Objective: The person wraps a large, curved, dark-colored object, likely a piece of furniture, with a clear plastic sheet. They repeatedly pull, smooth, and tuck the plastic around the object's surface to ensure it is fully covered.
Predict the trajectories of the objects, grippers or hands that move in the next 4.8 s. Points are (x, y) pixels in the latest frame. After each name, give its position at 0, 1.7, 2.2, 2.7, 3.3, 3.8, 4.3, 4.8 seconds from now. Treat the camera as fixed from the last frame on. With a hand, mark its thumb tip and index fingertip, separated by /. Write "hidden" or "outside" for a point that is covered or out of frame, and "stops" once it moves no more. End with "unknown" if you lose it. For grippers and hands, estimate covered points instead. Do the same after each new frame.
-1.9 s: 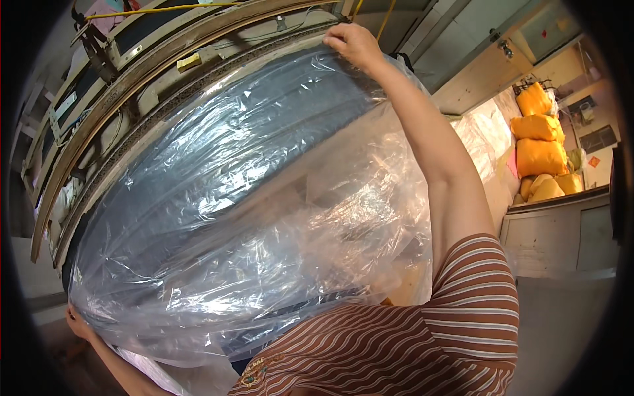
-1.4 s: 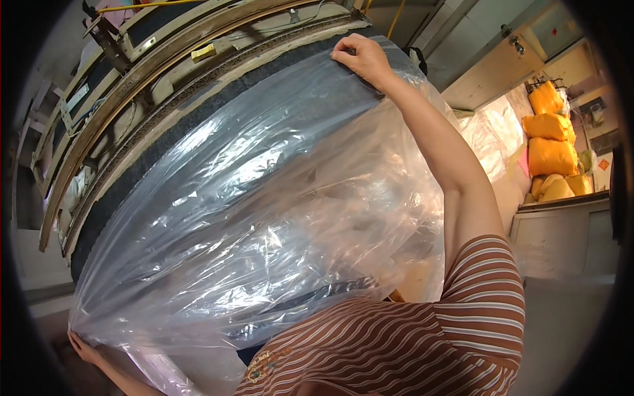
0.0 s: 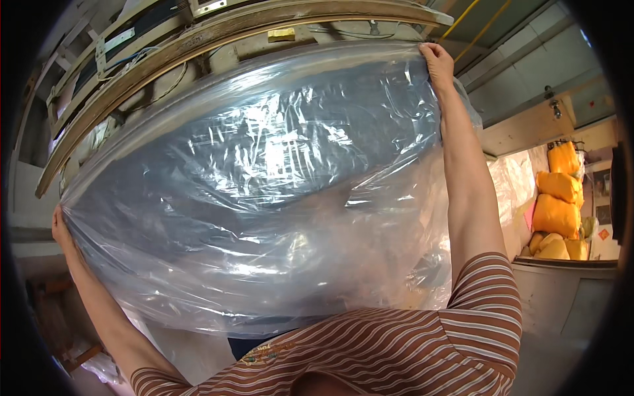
large clear plastic sheet: (267, 188) (350, 268) (340, 285) (323, 301) (326, 206) (244, 250) (235, 259) (245, 263)
left hand: (57, 207)/(59, 205) (395, 152)/(380, 123) unknown
right hand: (422, 45)/(421, 45) (459, 163)/(458, 162) (440, 155)/(435, 145) (532, 225)/(534, 225) (438, 84)/(435, 76) (448, 68)/(455, 66) (127, 294)/(121, 277) (446, 90)/(457, 73)

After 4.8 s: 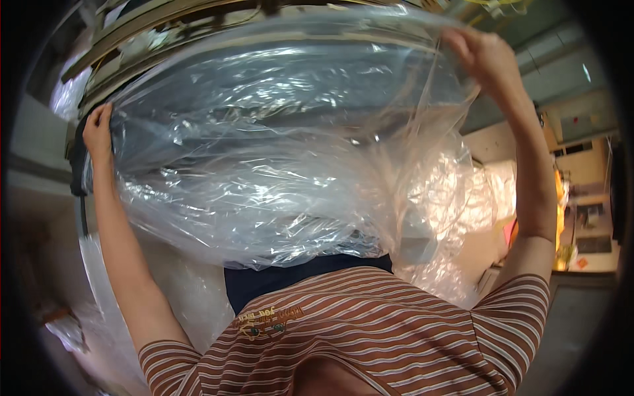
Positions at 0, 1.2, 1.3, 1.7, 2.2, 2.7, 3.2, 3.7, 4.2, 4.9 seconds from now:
large clear plastic sheet: (282, 153) (300, 139) (299, 141) (302, 153) (281, 129) (279, 124) (284, 121) (295, 144) (347, 152) (366, 128)
left hand: (106, 108)/(104, 108) (67, 174)/(65, 171) (52, 195)/(51, 191) (49, 258)/(48, 251) (82, 118)/(82, 118) (86, 97)/(84, 105) (84, 104)/(83, 107) (21, 235)/(21, 231) (147, 121)/(148, 111) (289, 43)/(288, 42)
right hand: (439, 38)/(445, 37) (381, 51)/(385, 53) (376, 53)/(379, 56) (371, 42)/(373, 42) (399, 35)/(399, 36) (395, 32)/(407, 33) (407, 29)/(412, 34) (369, 64)/(365, 63) (376, 82)/(367, 69) (406, 67)/(407, 57)

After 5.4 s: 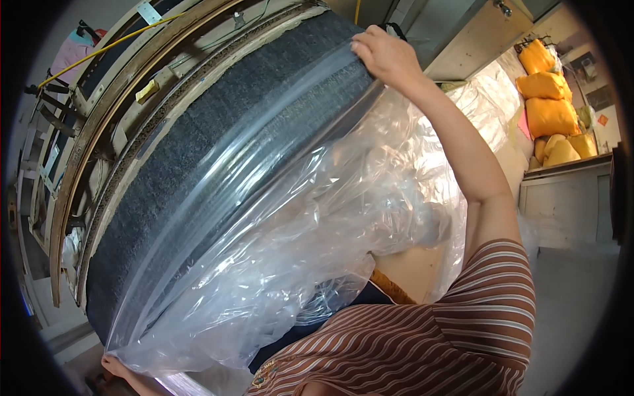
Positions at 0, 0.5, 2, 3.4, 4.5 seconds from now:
large clear plastic sheet: (272, 213) (279, 210) (201, 277) (231, 300) (242, 240)
left hand: (101, 352)/(101, 353) (95, 339)/(95, 340) (83, 311)/(83, 311) (83, 288)/(82, 287) (115, 383)/(115, 378)
right hand: (357, 47)/(359, 40) outside (362, 16)/(359, 17) (554, 53)/(547, 33) (246, 140)/(229, 108)

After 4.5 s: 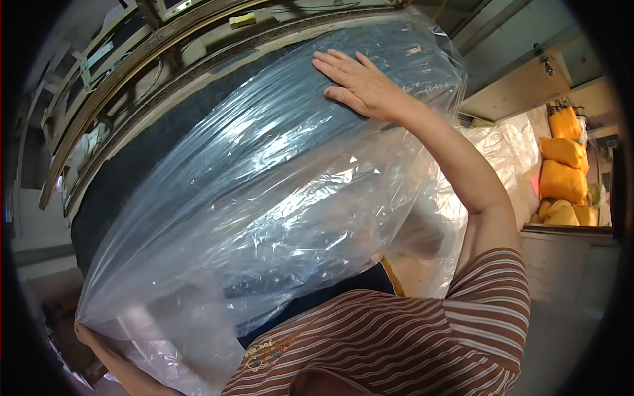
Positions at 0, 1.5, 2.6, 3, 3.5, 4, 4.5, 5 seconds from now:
large clear plastic sheet: (272, 193) (209, 196) (241, 178) (286, 172) (270, 189) (254, 210) (225, 199) (224, 177)
left hand: (74, 315)/(76, 310) (65, 205)/(66, 205) (53, 259)/(55, 255) (146, 147)/(142, 135) (97, 271)/(96, 270) (124, 331)/(119, 325) (87, 306)/(86, 295) (77, 180)/(79, 179)
right hand: (331, 93)/(321, 63) (395, 6)/(399, 9) (391, 43)/(396, 28) (392, 56)/(405, 39) (331, 105)/(336, 65) (322, 70)/(317, 57) outside (334, 12)/(339, 12)

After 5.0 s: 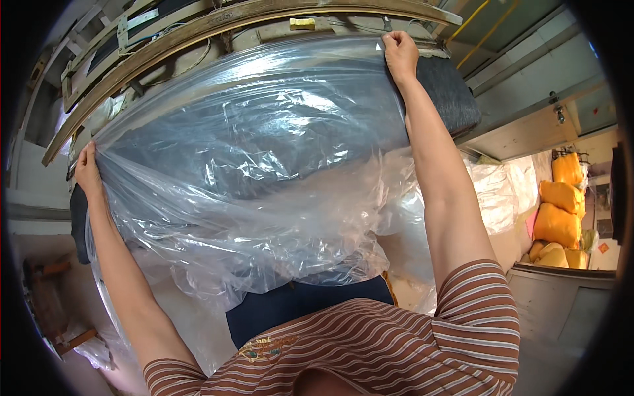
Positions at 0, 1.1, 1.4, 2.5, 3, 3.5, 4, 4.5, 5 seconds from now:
large clear plastic sheet: (253, 173) (261, 179) (248, 174) (255, 238) (261, 221) (305, 164) (309, 155) (376, 165) (390, 169)
left hand: (90, 144)/(92, 144) (73, 214)/(71, 209) (346, 233)/(351, 208) (276, 265)/(276, 215) (72, 178)/(78, 173) (70, 229)/(68, 230) (63, 208)/(58, 203) (161, 144)/(158, 123) (153, 141)/(149, 122)
right hand: (384, 36)/(388, 37) (380, 65)/(382, 65) (408, 73)/(411, 72) (340, 240)/(344, 221) (460, 179)/(460, 178) (451, 79)/(464, 70) (442, 66)/(451, 60) (454, 148)/(454, 155) (438, 212)/(437, 213)

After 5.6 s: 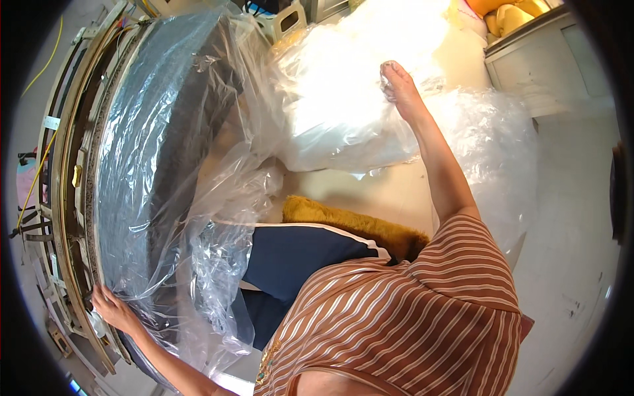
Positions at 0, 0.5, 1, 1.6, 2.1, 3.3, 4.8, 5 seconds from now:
large clear plastic sheet: (357, 99) (304, 159) (141, 310) (215, 342) (179, 360) (175, 385) (189, 324) (180, 307)
left hand: (104, 288)/(97, 283) (289, 153)/(294, 154) (54, 291)/(47, 287) outside (150, 335)/(145, 335) (132, 372)/(131, 373) (155, 373)/(152, 374) (159, 376)/(158, 378)
right hand: (383, 70)/(379, 74) (302, 258)/(296, 245) (217, 111)/(197, 104) (143, 349)/(133, 343) (151, 311)/(131, 305) (144, 310)/(143, 304) (229, 159)/(232, 158) (142, 133)/(150, 131)

